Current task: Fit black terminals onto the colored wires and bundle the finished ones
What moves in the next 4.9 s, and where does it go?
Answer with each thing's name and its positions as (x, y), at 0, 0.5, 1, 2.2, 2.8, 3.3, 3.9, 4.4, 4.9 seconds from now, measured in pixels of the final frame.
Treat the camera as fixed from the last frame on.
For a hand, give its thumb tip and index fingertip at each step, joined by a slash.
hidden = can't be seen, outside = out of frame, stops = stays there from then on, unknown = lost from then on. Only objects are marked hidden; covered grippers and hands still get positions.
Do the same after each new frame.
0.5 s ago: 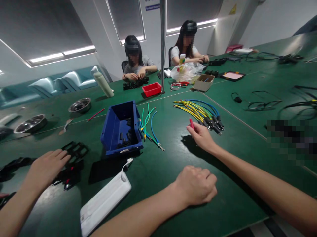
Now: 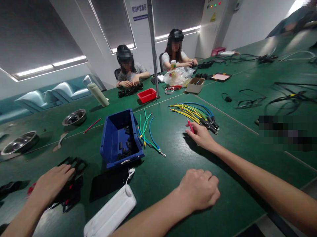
red wire with black terminal: (191, 128) (189, 130) (188, 132) (191, 129) (202, 121) (207, 118) hidden hidden hidden
left hand: (219, 191)/(214, 186) (220, 186)/(217, 183) (221, 185)/(220, 183) (218, 185)/(216, 182) (218, 186)/(216, 182) stops
right hand: (188, 130)/(188, 127) (188, 134)/(185, 126) (188, 138)/(186, 128) (191, 135)/(189, 126) (203, 121)/(204, 120) (208, 119)/(209, 119) (209, 119)/(209, 119) (209, 118)/(211, 117) (199, 126)/(205, 117)

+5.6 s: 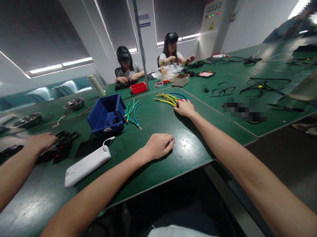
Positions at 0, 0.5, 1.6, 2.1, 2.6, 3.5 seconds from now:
left hand: (174, 142)/(173, 144) (174, 142)/(173, 144) (120, 108)/(120, 110) (114, 116)/(113, 115) (118, 120)/(119, 120) (116, 118)/(117, 116)

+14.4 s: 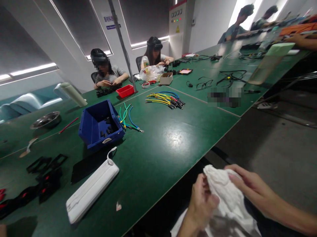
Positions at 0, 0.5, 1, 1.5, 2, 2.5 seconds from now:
crumpled white tissue: (223, 191) (193, 196) (204, 213) (198, 195) (209, 236) (199, 215)
left hand: (216, 188)/(216, 177) (186, 196)/(186, 190) (207, 222)/(190, 198) (192, 224)/(176, 217) (200, 231)/(181, 215) (168, 214)/(150, 200)

